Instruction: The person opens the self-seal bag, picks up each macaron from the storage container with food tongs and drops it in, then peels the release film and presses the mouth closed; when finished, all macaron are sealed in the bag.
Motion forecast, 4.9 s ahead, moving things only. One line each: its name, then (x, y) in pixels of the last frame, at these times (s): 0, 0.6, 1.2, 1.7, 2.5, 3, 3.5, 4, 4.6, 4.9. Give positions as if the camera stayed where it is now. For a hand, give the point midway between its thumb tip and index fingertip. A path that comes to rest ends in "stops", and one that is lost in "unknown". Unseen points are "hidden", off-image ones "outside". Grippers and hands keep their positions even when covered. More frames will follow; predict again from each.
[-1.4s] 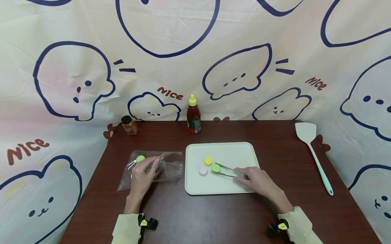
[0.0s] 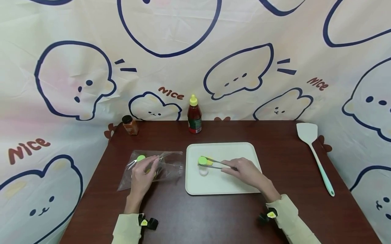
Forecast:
metal food tongs: (221, 165) (199, 161) (182, 161) (173, 161) (170, 161) (175, 160) (186, 164) (202, 169) (216, 172) (218, 173)
green macaron: (202, 161) (180, 158) (164, 159) (160, 159) (152, 158) stops
right hand: (217, 167) (194, 163) (177, 163) (170, 165) (166, 164) (171, 165) (182, 166) (199, 173) (212, 173) (215, 175)

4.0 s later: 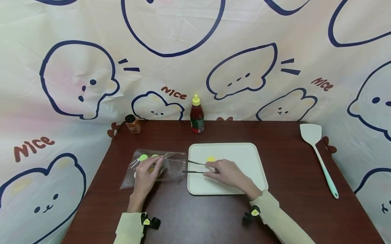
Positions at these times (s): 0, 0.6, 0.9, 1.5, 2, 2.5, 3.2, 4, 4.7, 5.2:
metal food tongs: (204, 169) (218, 172) (220, 173) (221, 174) (220, 174) (218, 171) (203, 167) (181, 173) stops
pale pink macaron: (206, 171) (206, 171) (206, 171) (206, 170) (206, 170) (202, 166) (186, 164) (164, 174) stops
right hand: (201, 173) (215, 173) (217, 175) (218, 175) (218, 177) (215, 172) (200, 168) (180, 178) (176, 176) (175, 174)

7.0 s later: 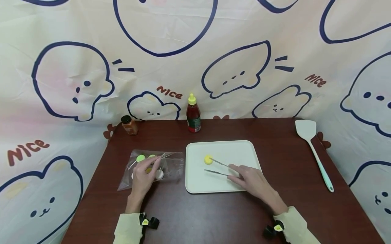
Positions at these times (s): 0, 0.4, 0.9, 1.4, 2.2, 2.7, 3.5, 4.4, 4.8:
metal food tongs: (228, 171) (226, 166) (225, 164) (225, 165) (222, 163) (208, 165) (183, 163) (176, 161) (177, 161)
yellow macaron: (208, 159) (208, 159) (208, 159) (208, 159) (205, 158) (191, 161) (167, 162) (162, 161) (161, 162)
right hand: (224, 172) (223, 167) (221, 165) (221, 164) (218, 164) (205, 166) (180, 164) (175, 165) (175, 165)

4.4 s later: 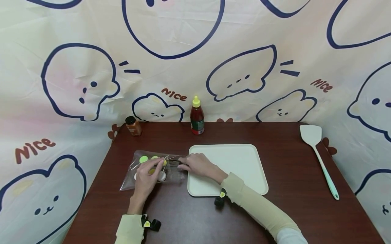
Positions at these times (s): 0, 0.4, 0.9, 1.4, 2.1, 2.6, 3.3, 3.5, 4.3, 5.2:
metal food tongs: (179, 163) (179, 164) (186, 163) (200, 165) (240, 162) (270, 159) (280, 165) (280, 166) (279, 170) (279, 170)
right hand: (178, 167) (177, 167) (181, 164) (197, 166) (236, 164) (266, 161) (277, 167) (277, 169) (270, 162) (197, 177)

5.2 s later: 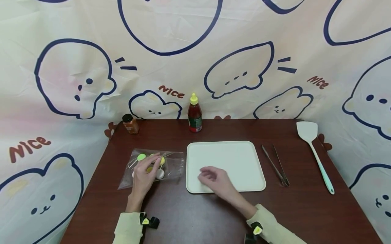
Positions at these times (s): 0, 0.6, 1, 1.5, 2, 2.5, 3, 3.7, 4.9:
clear self-seal plastic bag: (156, 167) (156, 167) (155, 167) (155, 168) (156, 172) (160, 186) (173, 197) (185, 211) (223, 191)
green macaron: (153, 155) (153, 155) hidden hidden hidden (164, 176) (169, 186) (176, 200) (208, 200)
pale pink macaron: (160, 174) (160, 174) (160, 174) (160, 173) (162, 174) (170, 188) (183, 200) (195, 206) (230, 202)
yellow macaron: (162, 161) (162, 161) (162, 161) (162, 161) (165, 165) (172, 178) (182, 188) (186, 196) (220, 212)
green macaron: (142, 157) (142, 157) (142, 157) (141, 157) (146, 166) (152, 177) (157, 190) (164, 209) (209, 206)
yellow macaron: (150, 169) (150, 169) (150, 169) (150, 169) (151, 173) (161, 190) (173, 202) (187, 214) (233, 209)
pale pink macaron: hidden hidden hidden hidden hidden hidden (159, 210) (176, 228) hidden
left hand: (157, 158) (156, 158) (156, 158) (157, 159) (158, 161) (161, 171) (189, 174) (190, 178) (195, 179)
right hand: (195, 174) (167, 180) (162, 180) (161, 182) (164, 183) (174, 196) (192, 209) (211, 210) (249, 179)

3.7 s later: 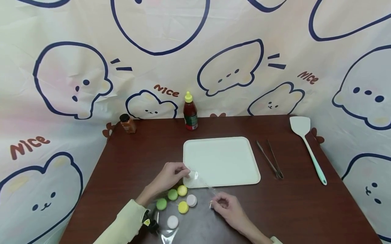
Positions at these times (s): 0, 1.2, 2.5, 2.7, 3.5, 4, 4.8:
clear self-seal plastic bag: (182, 205) (217, 183) (216, 173) (216, 172) (216, 171) (217, 174) (215, 178)
green macaron: (173, 195) (203, 192) (204, 189) stops
pale pink macaron: (192, 200) (223, 193) stops
yellow macaron: (182, 190) (214, 203) hidden hidden hidden hidden hidden
green macaron: (161, 203) (203, 197) (207, 199) stops
yellow macaron: (183, 207) (226, 200) (230, 197) stops
pale pink macaron: (173, 222) hidden (216, 194) stops
left hand: (186, 173) (190, 172) (190, 155) stops
right hand: (207, 203) (242, 171) (233, 153) (233, 153) (231, 141) (196, 149) (187, 151)

